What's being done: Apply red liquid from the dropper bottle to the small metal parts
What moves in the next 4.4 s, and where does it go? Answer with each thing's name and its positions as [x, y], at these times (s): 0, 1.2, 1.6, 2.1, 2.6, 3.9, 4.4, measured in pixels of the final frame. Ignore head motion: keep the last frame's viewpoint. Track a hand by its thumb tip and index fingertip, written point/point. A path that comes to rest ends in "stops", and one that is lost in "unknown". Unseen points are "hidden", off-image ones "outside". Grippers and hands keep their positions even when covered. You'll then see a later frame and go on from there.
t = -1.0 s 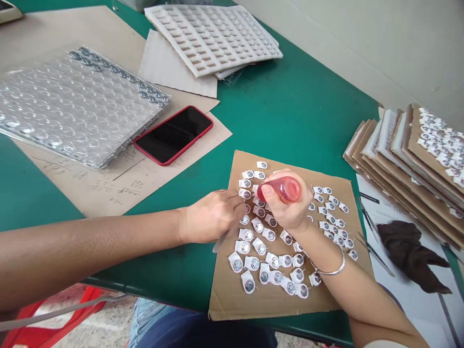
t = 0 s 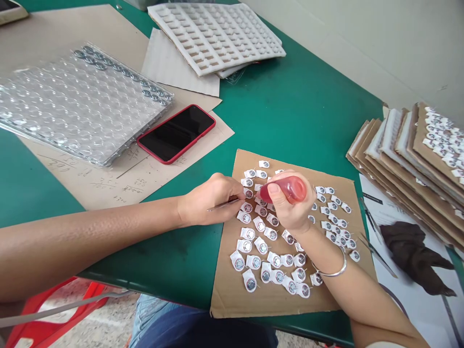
red dropper bottle: [283, 190] [282, 191] [280, 191] [280, 193] [330, 174] [299, 185] [296, 187]
metal tweezers: [229, 202] [226, 191] [225, 190] [224, 184] [221, 185] [246, 238] [245, 241]
left hand: [237, 201]/[242, 209] [238, 197]/[242, 202] [240, 195]/[241, 200] [242, 194]/[241, 197] [243, 192]/[243, 195] [259, 219]/[255, 224] [260, 221]/[253, 225]
right hand: [269, 185]/[275, 183] [268, 186]/[274, 183] [267, 186]/[272, 183] [266, 188]/[272, 183] [336, 160]/[319, 169] [283, 182]/[288, 181] [280, 183]/[286, 182]

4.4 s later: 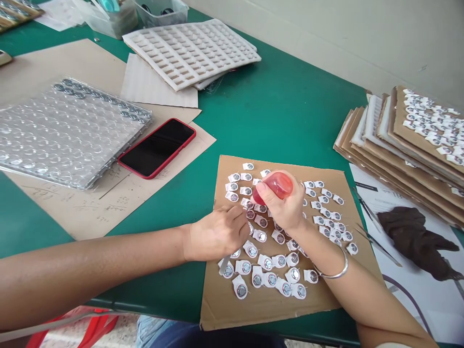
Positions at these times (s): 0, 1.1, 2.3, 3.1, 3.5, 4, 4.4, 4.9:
red dropper bottle: [273, 188] [276, 186] [276, 191] [300, 220] [291, 222] [288, 221] [283, 228] [284, 228]
metal tweezers: [231, 247] [230, 249] [231, 242] [234, 201] [232, 206] stops
left hand: [244, 225]/[239, 230] [242, 225]/[239, 230] [244, 224]/[239, 231] [239, 206]/[244, 213] [238, 208]/[242, 216] stops
right hand: [257, 186]/[264, 184] [261, 182]/[268, 181] [256, 191]/[267, 187] [284, 220]/[292, 205] [277, 222]/[285, 207] [274, 220]/[281, 206] [267, 228]/[276, 212] [270, 226]/[276, 212]

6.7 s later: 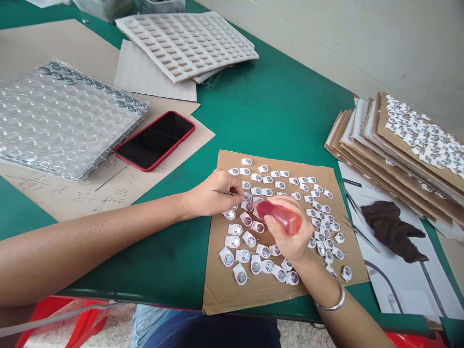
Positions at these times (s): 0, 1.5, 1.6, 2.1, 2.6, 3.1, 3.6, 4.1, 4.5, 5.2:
red dropper bottle: [280, 216] [362, 190] [349, 191] [339, 196] [330, 197] [306, 196] [297, 197] [296, 197] [295, 195] [297, 194]
metal tweezers: [230, 193] [249, 199] [250, 205] [249, 212] [247, 215] [250, 235] [250, 243] stops
left hand: [237, 199]/[242, 205] [262, 200]/[262, 205] [262, 205]/[262, 211] [261, 208]/[258, 216] [259, 209]/[256, 218] [257, 218]/[253, 225] [260, 224]/[253, 229] [259, 223]/[254, 228] stops
right hand: [266, 216]/[273, 203] [371, 182]/[352, 180] [357, 182]/[344, 180] [341, 188]/[334, 183] [330, 189]/[324, 184] [293, 192]/[297, 188] [281, 196]/[288, 191] [281, 194]/[287, 190] [281, 192]/[287, 189] [284, 190]/[290, 187]

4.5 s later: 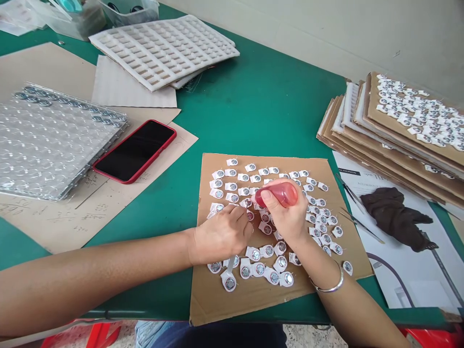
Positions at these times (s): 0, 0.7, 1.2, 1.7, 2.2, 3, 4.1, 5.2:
red dropper bottle: [277, 194] [280, 192] [280, 196] [282, 198] [281, 200] [280, 202] [282, 204] [280, 207]
metal tweezers: [235, 248] [235, 248] [234, 248] [235, 248] [234, 248] [233, 220] [229, 213] [227, 206]
left hand: [245, 226]/[239, 232] [244, 224]/[239, 230] [242, 223]/[239, 229] [243, 223]/[240, 229] [243, 223]/[241, 228] [244, 214]/[242, 224] [240, 212]/[241, 221] [238, 208]/[243, 213]
right hand: [263, 193]/[269, 188] [266, 189]/[272, 186] [264, 194]/[272, 188] [266, 195]/[274, 189] [265, 197]/[274, 190] [262, 201]/[271, 193] [266, 201]/[276, 194] [264, 204]/[273, 198]

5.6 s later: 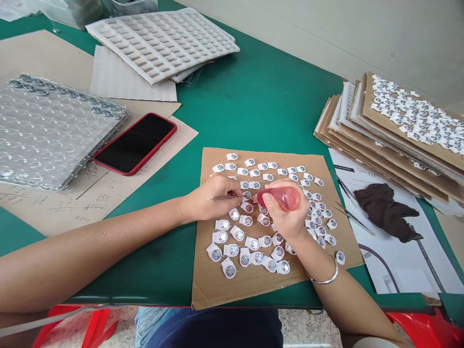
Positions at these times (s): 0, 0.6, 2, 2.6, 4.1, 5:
red dropper bottle: [278, 198] [278, 199] [324, 185] [350, 157] hidden [362, 194]
metal tweezers: [227, 198] [226, 197] [227, 201] [212, 171] [167, 156] [159, 147]
cardboard sheet with small metal parts: [266, 217] [266, 217] [266, 217] [266, 217] [258, 210] [257, 215]
left hand: [238, 200]/[242, 205] [239, 200]/[244, 204] [239, 201]/[242, 205] [231, 172]/[231, 172] [205, 157]/[198, 154] [192, 153]/[186, 149]
right hand: [263, 195]/[272, 189] [263, 195]/[272, 190] [335, 175]/[318, 176] [365, 141]/[339, 148] unknown

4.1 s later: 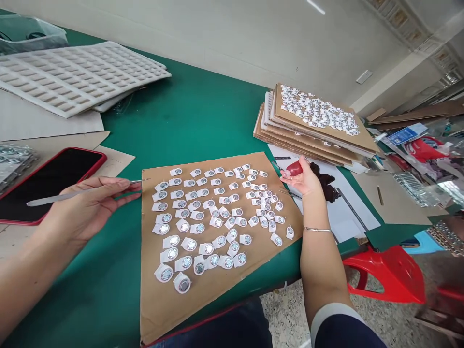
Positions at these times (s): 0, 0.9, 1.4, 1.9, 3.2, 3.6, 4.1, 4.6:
red dropper bottle: hidden [292, 178] [290, 194] [289, 159] [273, 143] [276, 146] [270, 155] [266, 157]
metal tweezers: [81, 193] [69, 187] [57, 182] [106, 172] [233, 177] [231, 184] [231, 198] [234, 202]
cardboard sheet with small metal parts: [216, 218] [211, 224] [191, 234] [198, 233] stops
left hand: [134, 184]/[126, 183] [117, 183]/[110, 181] [103, 182]/[94, 184] [177, 176]/[168, 174] [243, 178]/[243, 180] [240, 182]/[242, 185] [239, 190]/[239, 197] [238, 192]/[239, 199]

